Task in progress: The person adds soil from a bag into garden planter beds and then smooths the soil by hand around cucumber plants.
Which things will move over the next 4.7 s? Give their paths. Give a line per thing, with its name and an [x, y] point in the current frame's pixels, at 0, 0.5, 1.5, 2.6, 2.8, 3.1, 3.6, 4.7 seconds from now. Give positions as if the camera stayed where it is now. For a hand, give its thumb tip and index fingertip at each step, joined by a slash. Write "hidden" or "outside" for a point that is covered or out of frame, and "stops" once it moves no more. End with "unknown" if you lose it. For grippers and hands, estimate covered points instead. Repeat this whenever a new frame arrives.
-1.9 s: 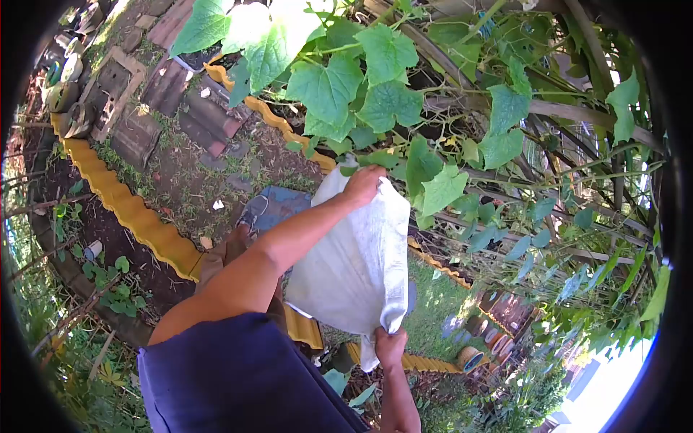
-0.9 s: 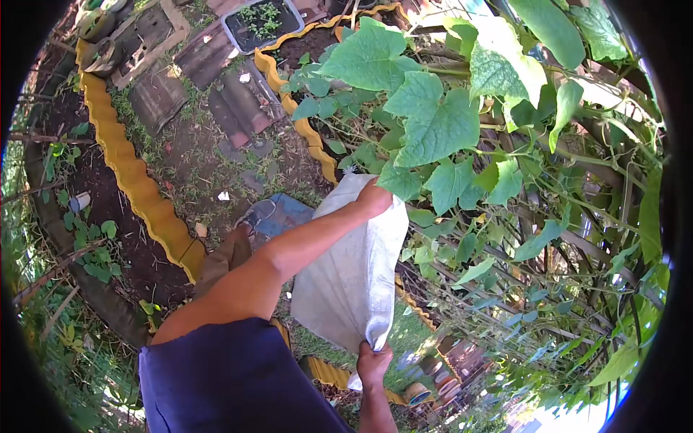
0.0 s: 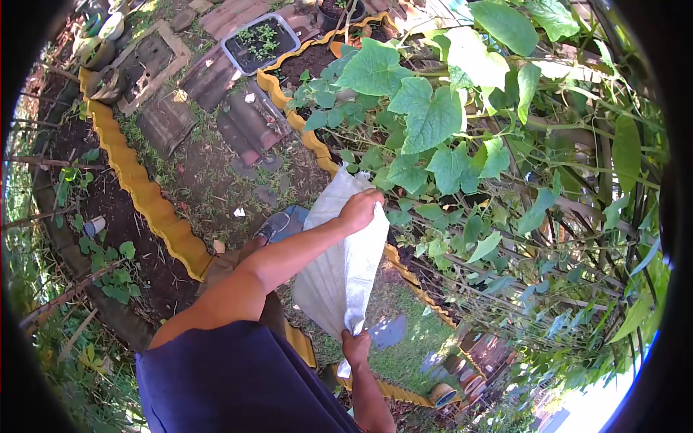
white woven sack: [341, 265] [327, 254] [304, 151] [301, 153] [305, 163] [314, 178] [326, 238] [398, 348]
left hand: [372, 206]/[380, 203] [362, 181]/[371, 179] [334, 96]/[342, 92] [332, 99]/[341, 93] [343, 109]/[351, 105] [345, 124]/[350, 122] [335, 192]/[346, 194] [425, 297]/[428, 301]
right hand: [345, 333]/[348, 333] [336, 331]/[336, 332] [335, 216]/[333, 214] [340, 220]/[337, 220] [321, 239]/[322, 241] [317, 256]/[319, 255] [300, 306]/[309, 307] [363, 387]/[368, 381]

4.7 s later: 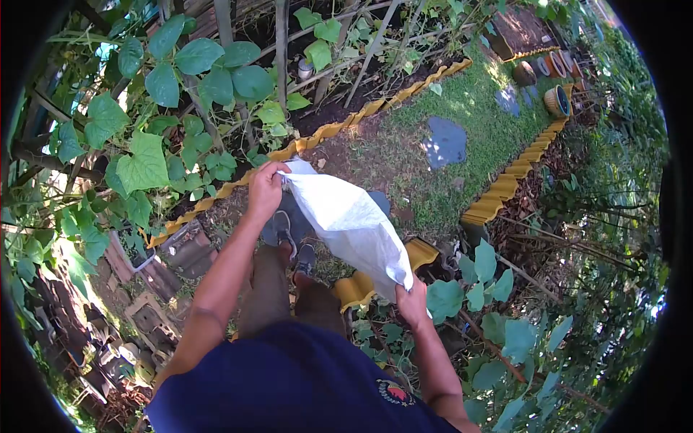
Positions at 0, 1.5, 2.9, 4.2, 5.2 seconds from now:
white woven sack: [349, 225] [446, 117] [451, 70] [521, 96] [490, 56]
left hand: [277, 176]/[285, 171] [401, 89]/[404, 84] [411, 55]/[412, 50] [483, 67]/[485, 65] [451, 44]/[451, 40]
right hand: [396, 284]/[400, 270] [488, 151]/[485, 149] [497, 65]/[494, 64] [550, 115]/[549, 115] [517, 54]/[515, 53]

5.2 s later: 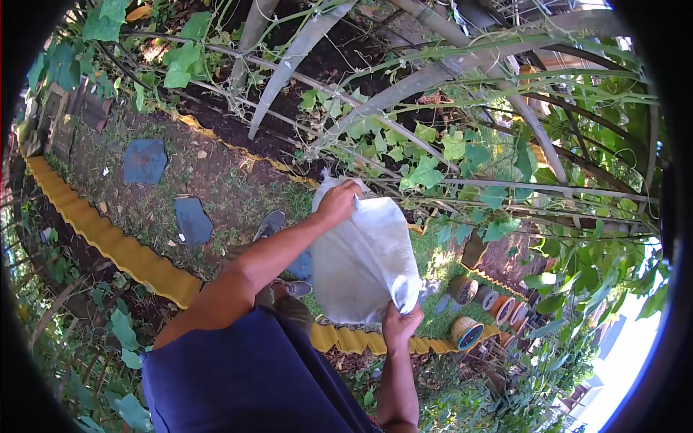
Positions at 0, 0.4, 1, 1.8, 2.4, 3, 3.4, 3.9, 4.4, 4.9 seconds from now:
white woven sack: [363, 260] [373, 262] [376, 239] [377, 259] [407, 316] [446, 316] [456, 283] [461, 270] [443, 269] [424, 283]
left hand: [351, 198]/[357, 196] [355, 202]/[363, 198] [347, 184]/[355, 181] [374, 205]/[381, 203] [402, 271]/[410, 272] [442, 263]/[447, 262] [448, 239]/[455, 237] [398, 251]/[386, 253] [405, 236]/[403, 241] [390, 250]/[398, 250]
right hand: [394, 299]/[395, 294] [406, 302]/[405, 296] [420, 274]/[421, 266] [407, 313]/[406, 310] [413, 360]/[412, 358] [466, 350]/[466, 345] [485, 319]/[485, 314] [499, 301]/[499, 294] [463, 326]/[465, 324] [443, 348]/[443, 347]

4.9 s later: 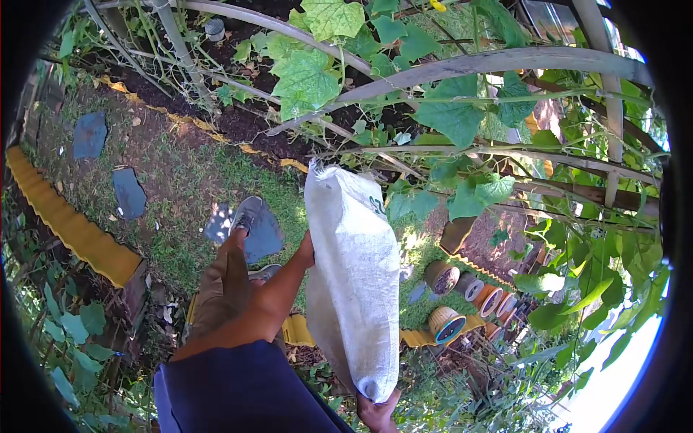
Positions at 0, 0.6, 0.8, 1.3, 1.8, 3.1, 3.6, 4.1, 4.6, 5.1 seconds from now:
white woven sack: [352, 276] [347, 243] [346, 241] [335, 261] [335, 260] [336, 131] [318, 194] [348, 280] [379, 308] [396, 293]
left hand: [315, 224]/[330, 225] [293, 182]/[305, 185] [302, 170]/[311, 169] [346, 199]/[354, 201] [303, 209]/[312, 214] [402, 217]/[388, 158] [395, 302]/[375, 270] [423, 358]/[382, 347] [385, 375]/[373, 347] [251, 323]/[242, 311]
right hand: [361, 386]/[362, 384] [367, 350]/[363, 347] [362, 344]/[359, 343] [325, 377]/[335, 366] [401, 360]/[406, 347] [494, 298]/[483, 290] [457, 317]/[447, 301] [436, 339]/[439, 331] [460, 356]/[467, 351] [438, 342]/[441, 341]

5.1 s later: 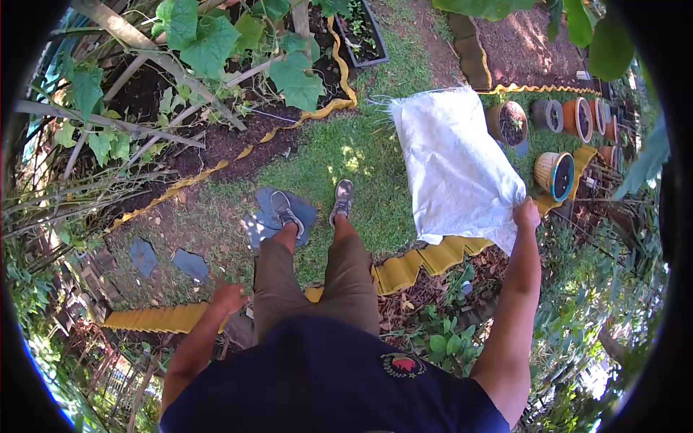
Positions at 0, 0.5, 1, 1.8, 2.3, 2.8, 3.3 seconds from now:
white woven sack: [457, 173] [437, 162] stops
handful of dark soil: hidden hidden hidden [217, 142] [223, 142] [281, 122] hidden
left hand: [249, 300]/[242, 293] [280, 321]/[278, 316] [265, 301]/[270, 297] [214, 150]/[208, 149] [220, 146]/[214, 144] [278, 125]/[271, 119] [311, 108]/[295, 101]
right hand: [522, 207]/[527, 203] [387, 293]/[387, 279] [358, 290]/[360, 288] [220, 148]/[222, 133] [223, 142]/[225, 134] [286, 122]/[283, 118] [336, 78]/[336, 77]

